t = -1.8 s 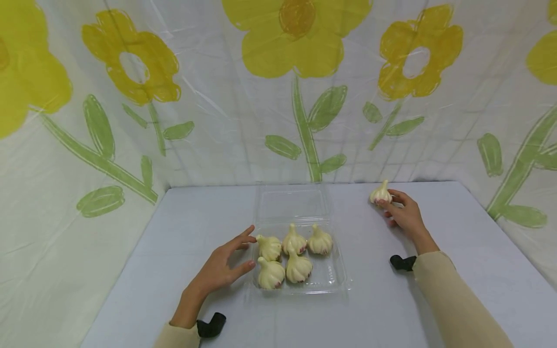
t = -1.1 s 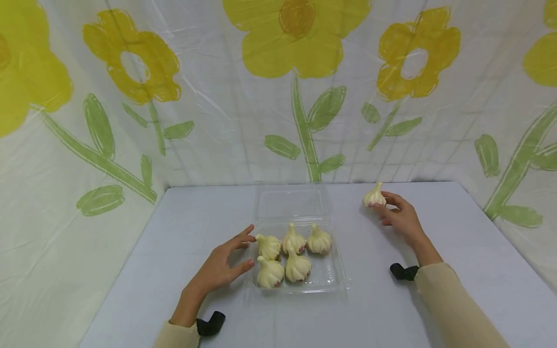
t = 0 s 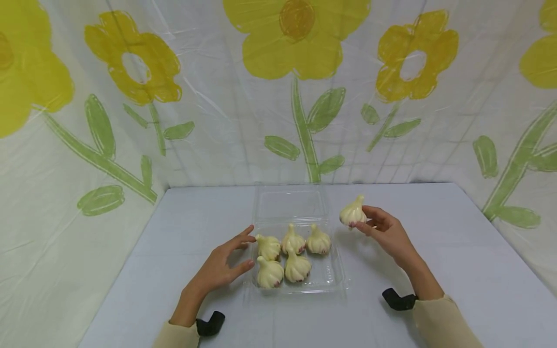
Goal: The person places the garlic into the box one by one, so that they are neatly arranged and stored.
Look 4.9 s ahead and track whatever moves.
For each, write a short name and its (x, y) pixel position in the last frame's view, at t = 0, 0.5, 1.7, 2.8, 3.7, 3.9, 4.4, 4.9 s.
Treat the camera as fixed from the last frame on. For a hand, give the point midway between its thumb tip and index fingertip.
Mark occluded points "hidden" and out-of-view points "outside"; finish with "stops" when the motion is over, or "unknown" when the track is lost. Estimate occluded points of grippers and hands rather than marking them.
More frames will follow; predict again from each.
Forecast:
white garlic bulb: (352, 214) (335, 233) (322, 267) stops
right hand: (355, 217) (338, 236) (320, 267) (321, 267) (332, 217) (330, 207) (322, 201) (321, 197)

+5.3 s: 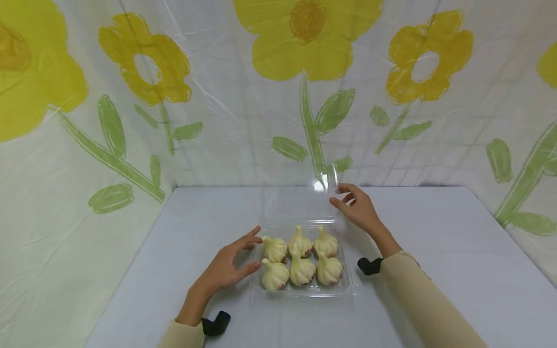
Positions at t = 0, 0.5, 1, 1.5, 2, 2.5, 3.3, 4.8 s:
white garlic bulb: (329, 271) (329, 271) (329, 271) (329, 271) (329, 271) (329, 271) (329, 265) (322, 241)
clear plastic clamshell box: (302, 251) (302, 250) (302, 253) (302, 256) (302, 258) (302, 259) (302, 255) (298, 231)
left hand: (258, 253) (259, 253) (260, 254) (260, 251) (255, 245) (248, 236) (259, 252) (250, 238)
right hand: (330, 193) (334, 195) (340, 209) (348, 231) (348, 251) (351, 254) (340, 257) (338, 237)

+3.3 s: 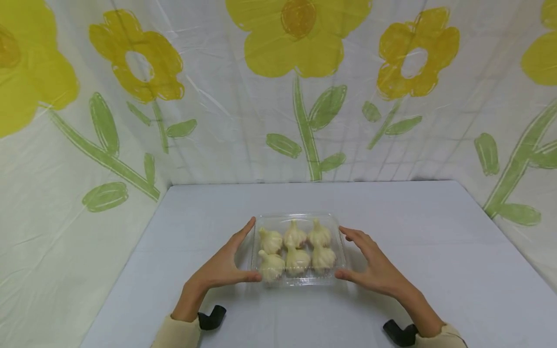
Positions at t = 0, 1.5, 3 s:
white garlic bulb: (323, 259) (316, 235) (316, 228)
clear plastic clamshell box: (297, 249) (293, 227) (293, 219)
left hand: (254, 247) (245, 234) (248, 240)
right hand: (334, 250) (331, 231) (330, 238)

